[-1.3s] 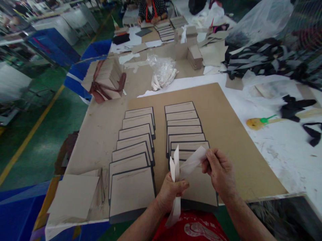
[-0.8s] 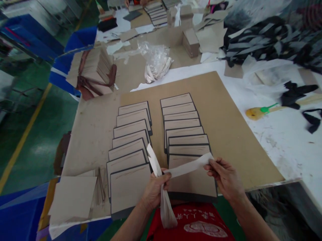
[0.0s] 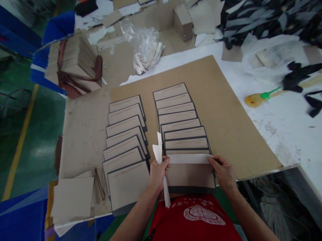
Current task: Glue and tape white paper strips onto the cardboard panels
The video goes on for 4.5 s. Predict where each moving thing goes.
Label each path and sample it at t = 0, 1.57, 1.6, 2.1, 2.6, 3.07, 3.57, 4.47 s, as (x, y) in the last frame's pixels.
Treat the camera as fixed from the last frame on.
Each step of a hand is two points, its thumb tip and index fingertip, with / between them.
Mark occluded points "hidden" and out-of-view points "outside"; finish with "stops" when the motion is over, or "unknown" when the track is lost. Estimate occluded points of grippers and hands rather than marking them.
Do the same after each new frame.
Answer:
bundle of white paper strips: hidden (163, 155) (163, 155) (162, 153) (168, 163) (169, 166) (167, 165) (156, 167)
white paper strip: (189, 159) (186, 156) (186, 156) (188, 154) (194, 154) stops
white paper strip: hidden hidden hidden hidden hidden (180, 154) (190, 151) (179, 181)
right hand: (208, 158)/(210, 160) (204, 151)/(207, 156) (204, 151)/(208, 155) (208, 151)/(211, 153) (185, 150)/(184, 142) (184, 143)/(188, 148) (207, 132)/(207, 137) (173, 155)/(172, 160)

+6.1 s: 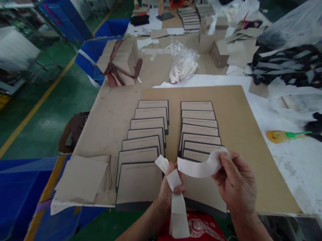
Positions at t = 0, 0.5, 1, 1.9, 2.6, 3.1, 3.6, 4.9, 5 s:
bundle of white paper strips: (175, 191) (179, 180) (177, 165) (179, 157) (179, 154) stops
white paper strip: (203, 167) (216, 160) (214, 161) (212, 153) (212, 152) (212, 151) (211, 152) (226, 143) (226, 143)
left hand: (172, 161)/(179, 167) (184, 164)/(180, 165) (190, 160)/(183, 162) (186, 154)/(183, 155) (186, 154)/(182, 155) (187, 153)/(183, 154) (187, 153)/(181, 154) (194, 158)/(186, 156) unknown
right hand: (222, 154)/(219, 156) (237, 151)/(231, 156) (227, 171)/(227, 172) (223, 160)/(223, 163) (223, 160)/(223, 164) (223, 159)/(222, 163) (222, 158)/(225, 163) (220, 147)/(219, 148) (222, 148)/(221, 149)

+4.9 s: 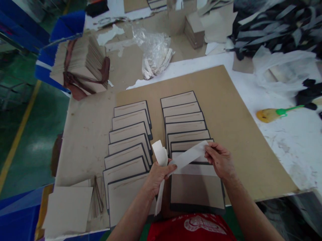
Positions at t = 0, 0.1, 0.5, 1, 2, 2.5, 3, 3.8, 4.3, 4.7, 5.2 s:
bundle of white paper strips: (161, 164) (162, 163) (163, 158) (164, 148) (166, 147) (166, 146) (154, 147) (176, 166) (177, 166) (179, 166) (178, 174)
white paper strip: (190, 155) (192, 155) (194, 154) (196, 146) (196, 142) (196, 142) (197, 145) stops
right hand: (206, 147)/(206, 147) (208, 147)/(208, 147) (211, 152)/(213, 151) (212, 147)/(212, 147) (210, 144)/(212, 146) (210, 144)/(213, 145) (216, 143)/(217, 143) (180, 152)/(184, 157) (182, 155)/(187, 160) (185, 157)/(193, 164) (193, 155)/(188, 154)

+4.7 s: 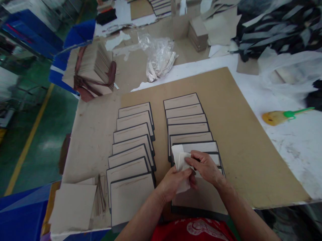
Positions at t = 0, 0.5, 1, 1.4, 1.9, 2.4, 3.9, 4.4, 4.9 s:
bundle of white paper strips: (180, 167) (179, 175) (170, 170) (166, 160) (166, 146) (166, 145) (168, 144) (167, 145) (165, 162)
white paper strip: (185, 164) (183, 167) (192, 154) (194, 149) (192, 139) (191, 138) stops
left hand: (193, 170)/(193, 176) (189, 166)/(190, 172) (181, 164)/(178, 164) (176, 153)/(172, 151) (175, 141)/(172, 140) (174, 141)/(171, 139) (174, 140)/(171, 140) (174, 140)/(171, 141) (170, 146)/(170, 150)
right hand: (186, 159)/(194, 166) (195, 156)/(190, 156) (206, 145)/(206, 147) (211, 146)/(212, 147) (210, 138)/(211, 141) (208, 137)/(210, 141) (208, 135)/(210, 139) (208, 136)/(212, 137) (210, 164)/(198, 171)

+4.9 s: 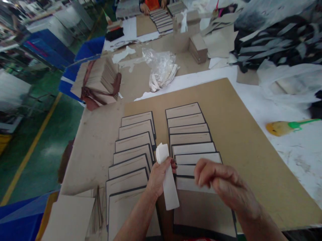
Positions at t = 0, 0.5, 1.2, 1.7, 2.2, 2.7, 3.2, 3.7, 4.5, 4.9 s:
bundle of white paper strips: (167, 174) (176, 168) (177, 176) (166, 168) (166, 145) (166, 142) (167, 143) (168, 143) (166, 151) (176, 157)
white paper strip: hidden hidden (184, 160) (192, 153) (190, 140) (190, 137) stops
left hand: (172, 157)/(173, 161) (187, 166)/(185, 173) (188, 164)/(190, 176) (175, 160)/(175, 165) (174, 140)/(173, 142) (174, 139)/(173, 139) (174, 138)/(172, 138) (174, 138)/(172, 138) (175, 145)/(176, 149) (189, 153)/(190, 153)
right hand: (215, 182)/(202, 188) (186, 180)/(179, 175) (190, 153)/(187, 152) (208, 148)/(211, 149) (208, 139)/(210, 141) (207, 137)/(209, 140) (207, 136)/(208, 139) (207, 136)/(208, 139) (193, 141)/(193, 138) (188, 142)/(190, 147)

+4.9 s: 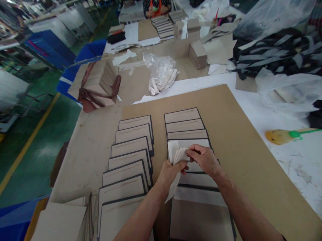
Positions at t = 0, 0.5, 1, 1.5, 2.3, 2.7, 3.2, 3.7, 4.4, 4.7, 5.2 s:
bundle of white paper strips: (174, 166) (175, 161) (166, 149) (163, 142) (164, 141) (166, 140) (166, 140) (165, 140) (152, 141) (167, 150) (173, 146)
white paper strip: (182, 157) (235, 133) (194, 118) (184, 119) (181, 116) (184, 115) (186, 114) (186, 120) (181, 121) (181, 121) hidden
left hand: (188, 162)/(188, 162) (186, 155)/(183, 154) (174, 142)/(171, 141) (172, 136)/(168, 137) (170, 134)/(168, 134) (170, 134)/(168, 135) (170, 134)/(168, 135) (170, 135)/(168, 135) (160, 136)/(158, 135) (175, 136)/(176, 142) (184, 139)/(185, 140)
right hand: (186, 151)/(188, 156) (203, 142)/(203, 147) (208, 137)/(210, 139) (203, 135)/(205, 137) (204, 133)/(205, 136) (204, 133)/(205, 136) (204, 133)/(205, 136) (208, 133)/(209, 132) (209, 132)/(212, 128) (181, 129)/(180, 131) (182, 130)/(179, 134)

